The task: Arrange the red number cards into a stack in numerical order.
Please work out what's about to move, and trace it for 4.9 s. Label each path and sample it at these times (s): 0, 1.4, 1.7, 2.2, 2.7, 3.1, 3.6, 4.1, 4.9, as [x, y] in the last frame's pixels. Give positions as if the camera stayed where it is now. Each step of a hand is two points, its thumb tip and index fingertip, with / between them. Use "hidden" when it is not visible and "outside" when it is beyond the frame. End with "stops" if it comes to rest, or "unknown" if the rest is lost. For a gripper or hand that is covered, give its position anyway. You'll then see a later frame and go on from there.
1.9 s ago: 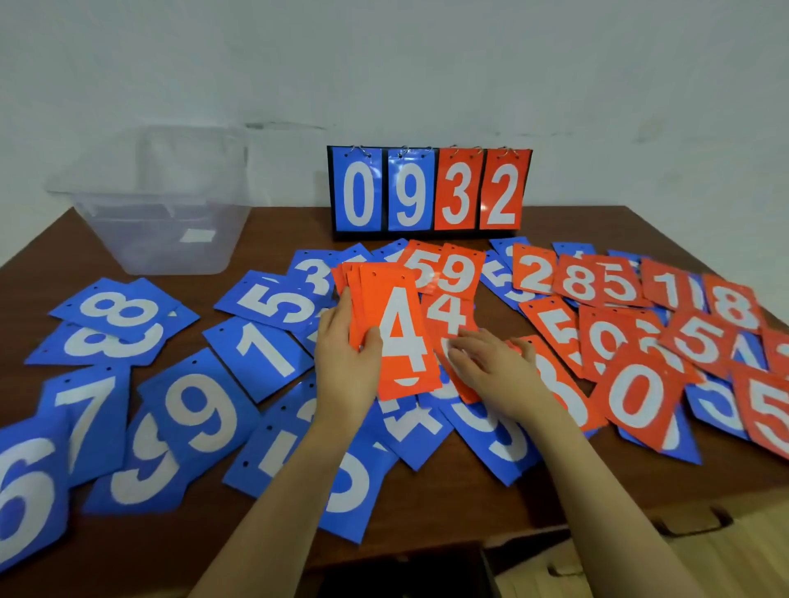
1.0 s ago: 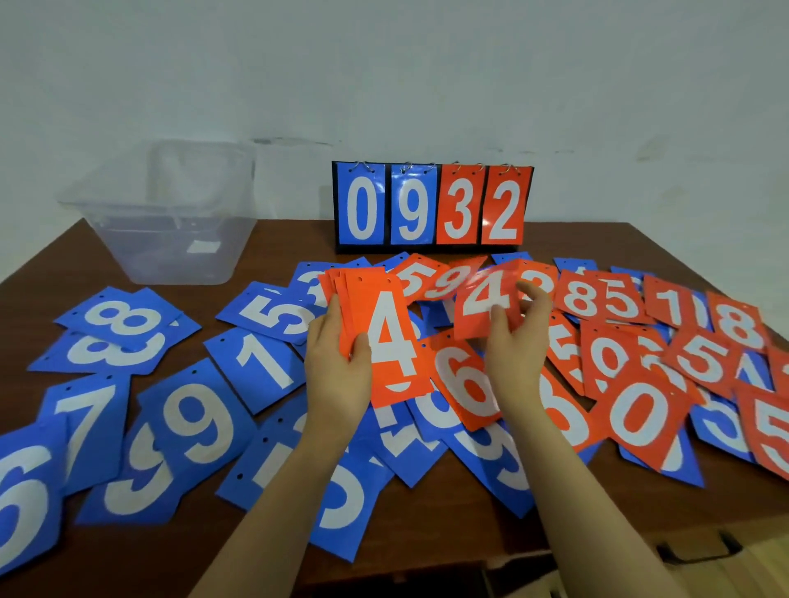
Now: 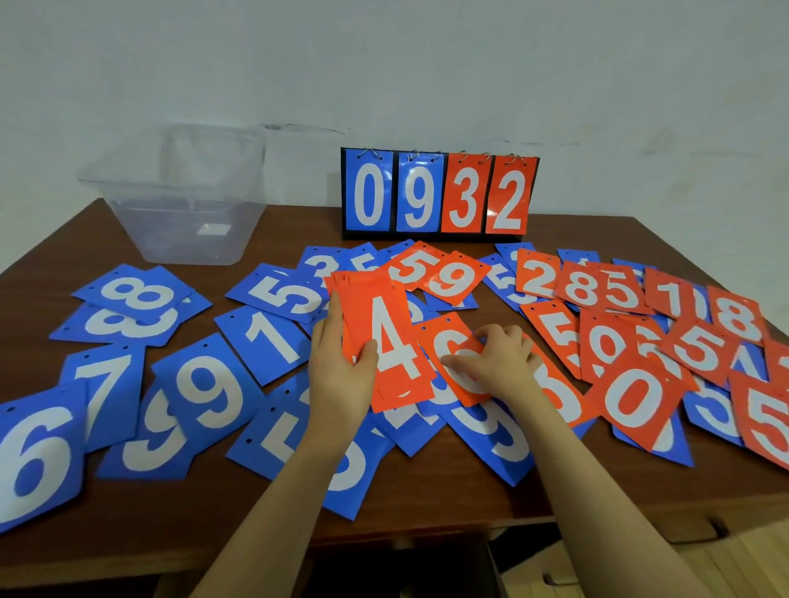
stack of red number cards: [382, 340] [452, 358] [428, 348] [399, 327] [374, 284] [377, 314] [379, 315] [379, 308] [369, 307]
red number 6 card: [456, 358] [466, 364] [443, 356] [401, 320] hidden hidden hidden hidden hidden
red number 3 card: [552, 390] [526, 377] [519, 364] [443, 313] [380, 280] [382, 312] [385, 312] [385, 305] hidden
red number 9 card: [454, 279] [454, 279] [454, 279] [454, 279] [457, 272] [446, 308] [446, 320] [465, 283] [378, 310]
red number 5 card: [414, 265] [414, 265] [414, 265] [414, 265] [414, 265] [414, 265] [420, 292] [405, 259] [408, 287]
left hand: [369, 329]/[327, 285] [435, 347]/[404, 294] [410, 338]/[377, 289] [389, 313]/[354, 268] [365, 275]/[331, 240] [366, 306]/[336, 268] [367, 305]/[339, 270] [367, 295]/[338, 258] [352, 299]/[319, 263]
right hand: [442, 351]/[475, 329] [510, 371]/[548, 359] [526, 343]/[540, 323] [463, 305]/[472, 287] [434, 283]/[435, 276] [444, 332]/[433, 323] [439, 318]/[469, 314] [482, 281]/[495, 262] [412, 288]/[419, 277]

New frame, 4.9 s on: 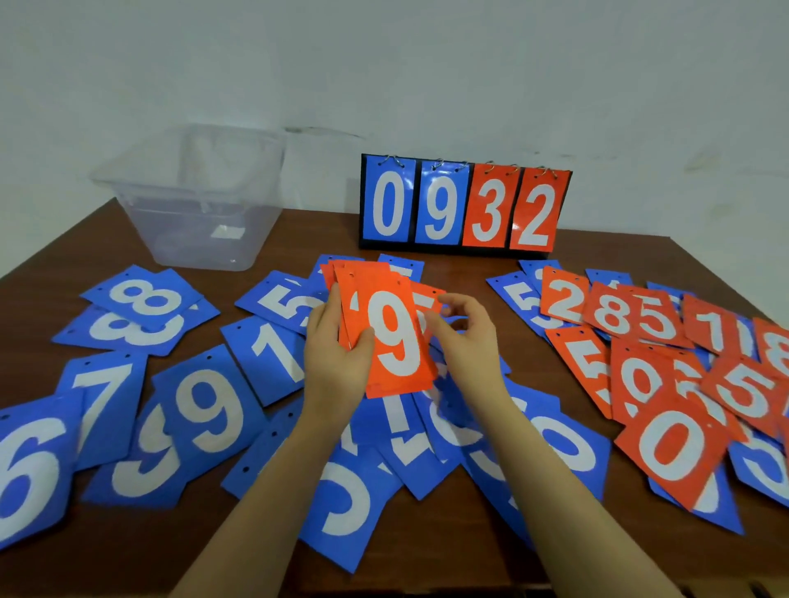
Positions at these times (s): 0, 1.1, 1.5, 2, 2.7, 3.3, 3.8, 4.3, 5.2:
stack of red number cards: [382, 328] [345, 311] [379, 320] [514, 397] [480, 387] [481, 368] [483, 360] [480, 352] [500, 370]
red number 9 card: [392, 332] [346, 309] [381, 322] hidden hidden hidden hidden hidden hidden
red number 5 card: [425, 308] [425, 279] [446, 298] [523, 410] [487, 394] [488, 376] hidden hidden hidden
red number 0 card: [672, 445] [672, 445] [672, 445] [672, 445] [560, 404] [550, 385] [490, 359] [483, 355] hidden
red number 9 card: [642, 382] [642, 382] [642, 382] [642, 382] [547, 353] [550, 349] [553, 345] [542, 357] [510, 359]
red number 5 card: [587, 365] [587, 365] [587, 365] [587, 365] [610, 369] [604, 366] stops
left hand: [365, 319]/[332, 278] [328, 305]/[304, 265] [363, 304]/[337, 259] [497, 384]/[468, 328] [462, 372]/[434, 325] [464, 352]/[441, 307] [477, 350]/[443, 296] [468, 339]/[437, 292] [490, 353]/[460, 295]
right hand: [430, 309]/[438, 297] [447, 271]/[451, 268] [481, 281]/[489, 266] [581, 390]/[585, 374] [552, 396]/[559, 372] [565, 386]/[584, 361] [518, 362]/[526, 339] [534, 369]/[585, 358] [539, 360]/[553, 348]

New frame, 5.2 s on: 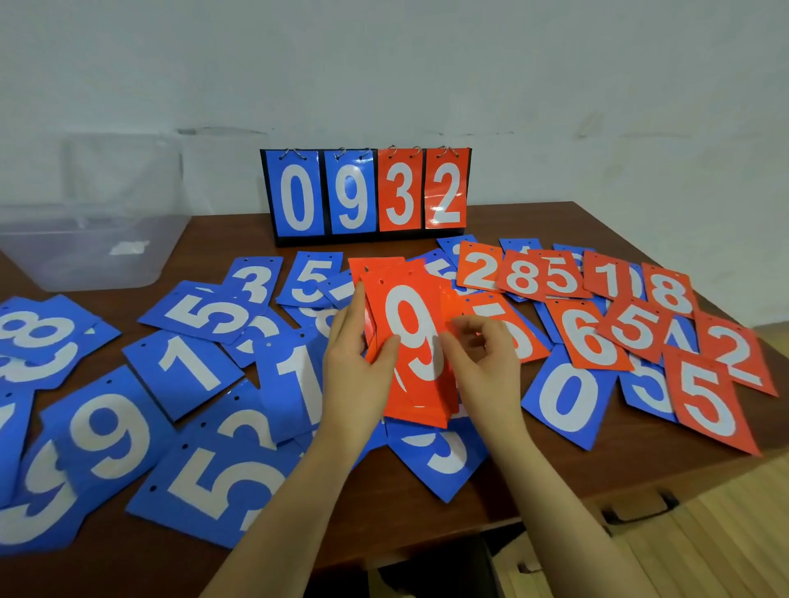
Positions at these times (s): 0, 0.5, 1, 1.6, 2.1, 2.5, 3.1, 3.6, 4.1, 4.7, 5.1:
stack of red number cards: [404, 343] [420, 327] [393, 337] [431, 346] [464, 336] [425, 341] [416, 331] [431, 337] [436, 299] [402, 303] [399, 336]
red number 9 card: [412, 330] [424, 317] [400, 328] hidden hidden hidden hidden hidden hidden hidden hidden
red number 5 card: [505, 328] [498, 325] [484, 297] [445, 340] [471, 326] [432, 332] [425, 323] [422, 337] hidden hidden hidden
red number 6 card: [588, 335] [588, 335] [588, 335] [588, 335] [568, 324] [511, 340] [512, 338] [460, 325] [449, 296] [417, 300] [412, 335]
red number 8 card: [521, 276] [521, 276] [521, 276] [521, 276] [521, 276] [521, 276] [521, 276] [521, 276] [521, 276] [490, 297] [482, 322]
red number 2 card: [478, 268] [478, 268] [478, 268] [478, 268] [478, 268] [478, 268] [478, 268] [478, 268] [478, 268] [450, 295] [450, 329]
blue number 0 card: [568, 398] [568, 398] [568, 398] [568, 398] [568, 398] [540, 394] [550, 390] stops
left hand: [393, 328]/[357, 277] [406, 315]/[368, 273] [384, 327]/[340, 285] [427, 336]/[374, 290] [450, 324]/[410, 284] [409, 330]/[367, 292] [404, 319]/[364, 280] [411, 318]/[375, 273] [421, 287]/[386, 248] [386, 293]/[350, 259] [377, 323]/[338, 287]
right hand: [443, 328]/[454, 315] [489, 330]/[529, 319] [507, 308]/[526, 281] [463, 344]/[477, 320] [534, 339]/[545, 328] [512, 342]/[519, 325] [539, 336]/[536, 308] [492, 320]/[500, 289] [475, 283]/[481, 270] [469, 318]/[457, 309] [485, 328]/[493, 316]

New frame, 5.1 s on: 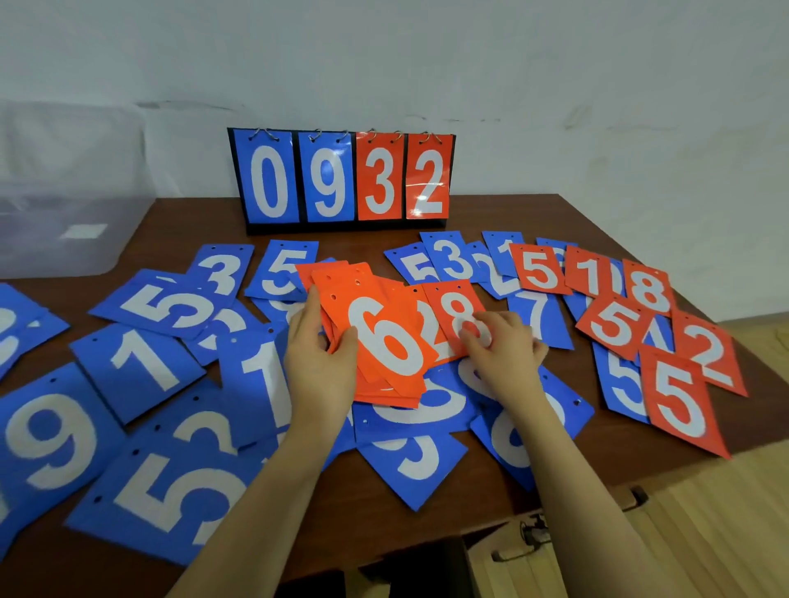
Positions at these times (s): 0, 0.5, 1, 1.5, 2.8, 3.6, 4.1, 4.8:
stack of red number cards: [372, 334] [381, 334] [371, 332] [355, 332] [437, 344] [488, 345] [468, 353] [476, 341]
red number 6 card: [385, 334] [397, 334] [369, 331] hidden hidden hidden hidden hidden
red number 8 card: [461, 318] [461, 314] [413, 305] [359, 326] hidden hidden hidden hidden
red number 2 card: [428, 325] [430, 331] [429, 331] [427, 331] [453, 343] [494, 349] [475, 355] hidden
red number 5 card: [681, 399] [681, 399] [681, 399] [681, 399] [681, 399] [562, 364] [539, 377] [502, 333]
blue number 0 card: [528, 425] [539, 430] [549, 448] stops
left hand: [349, 321]/[308, 281] [361, 320]/[323, 279] [356, 321]/[310, 278] [336, 326]/[287, 286] [439, 317]/[393, 272] [479, 333]/[431, 286] [454, 338]/[404, 292] [477, 329]/[425, 279]
right hand: [463, 325]/[473, 312] [462, 328]/[494, 311] [435, 313]/[451, 288] [428, 316]/[448, 306] [480, 340]/[494, 320] [545, 379]/[536, 398] [539, 376]/[564, 364] [524, 330]/[537, 317]

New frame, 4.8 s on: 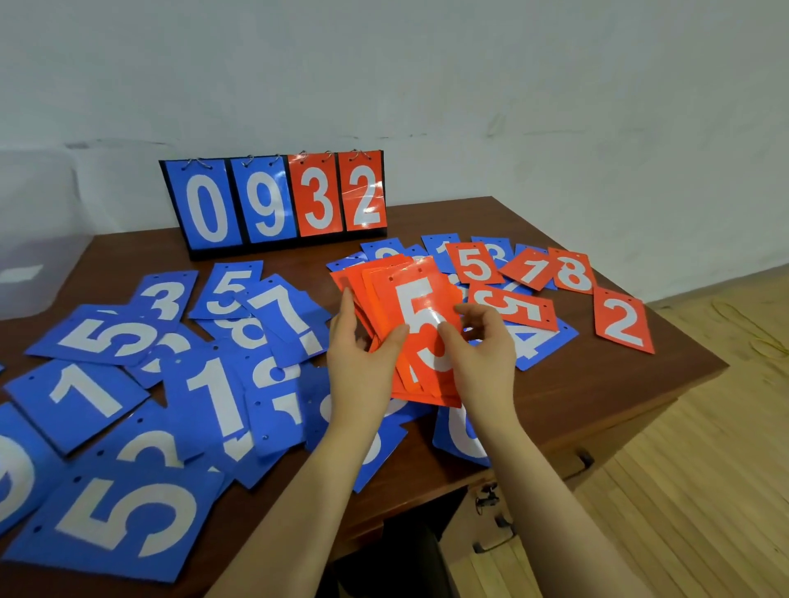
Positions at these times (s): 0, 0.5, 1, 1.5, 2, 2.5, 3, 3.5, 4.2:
stack of red number cards: [402, 330] [386, 320] [369, 335] [371, 327] [362, 329] [428, 320] [484, 305] [453, 329] [452, 331]
red number 5 card: [425, 321] [393, 309] [372, 324] [373, 315] [366, 317] [418, 309] hidden hidden hidden
red number 5 card: [512, 308] [506, 302] [452, 325] [450, 324] [446, 302] [457, 307] [498, 299] [464, 322] [463, 324]
red number 2 card: [623, 319] [623, 319] [623, 319] [623, 319] [623, 319] [623, 319] [625, 317] [539, 329] [520, 332]
left hand: [400, 319]/[351, 280] [373, 312]/[331, 279] [352, 325]/[310, 295] [354, 318]/[310, 287] [346, 319]/[303, 289] [418, 303]/[377, 269] [471, 292]/[431, 259] [437, 316]/[397, 284] [435, 318]/[398, 284]
right hand: [445, 316]/[456, 303] [458, 305]/[459, 299] [451, 319]/[480, 321] [438, 331]/[491, 325] [471, 291]/[479, 279] [485, 299]/[492, 285] [577, 301]/[588, 296] [525, 332]/[521, 318] [531, 335]/[553, 321]

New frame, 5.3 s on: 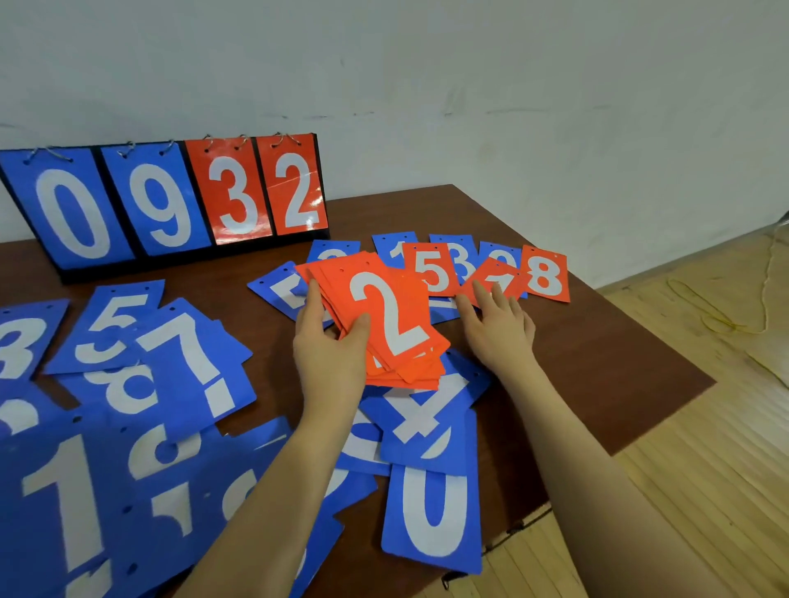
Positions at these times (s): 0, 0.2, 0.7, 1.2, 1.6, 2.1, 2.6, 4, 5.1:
stack of red number cards: [380, 319] [371, 318] [347, 348] [327, 352] [320, 352] [344, 326] [330, 331] [327, 339] [412, 302]
red number 2 card: [387, 311] [378, 310] [349, 344] [327, 351] [320, 351] hidden hidden hidden hidden
red number 1 card: [492, 285] [471, 285] [428, 336] [431, 305] [416, 293] [344, 312] [333, 316] [327, 322] hidden
red number 5 card: [430, 269] [430, 269] [449, 314] [449, 314] [449, 314] [426, 291] [408, 313] [407, 312] [419, 287]
left hand: [364, 309]/[313, 273] [356, 307]/[308, 272] [329, 338]/[276, 301] [308, 342]/[253, 305] [307, 340]/[253, 295] [330, 319]/[273, 280] [315, 324]/[263, 282] [309, 332]/[262, 288] [400, 292]/[357, 258]
right hand: [459, 297]/[473, 281] [450, 306]/[449, 300] [423, 339]/[458, 327] [458, 313]/[471, 288] [446, 310]/[461, 279] [410, 302]/[422, 280] [416, 335]/[410, 323] [456, 292]/[464, 273] [490, 293]/[500, 285]

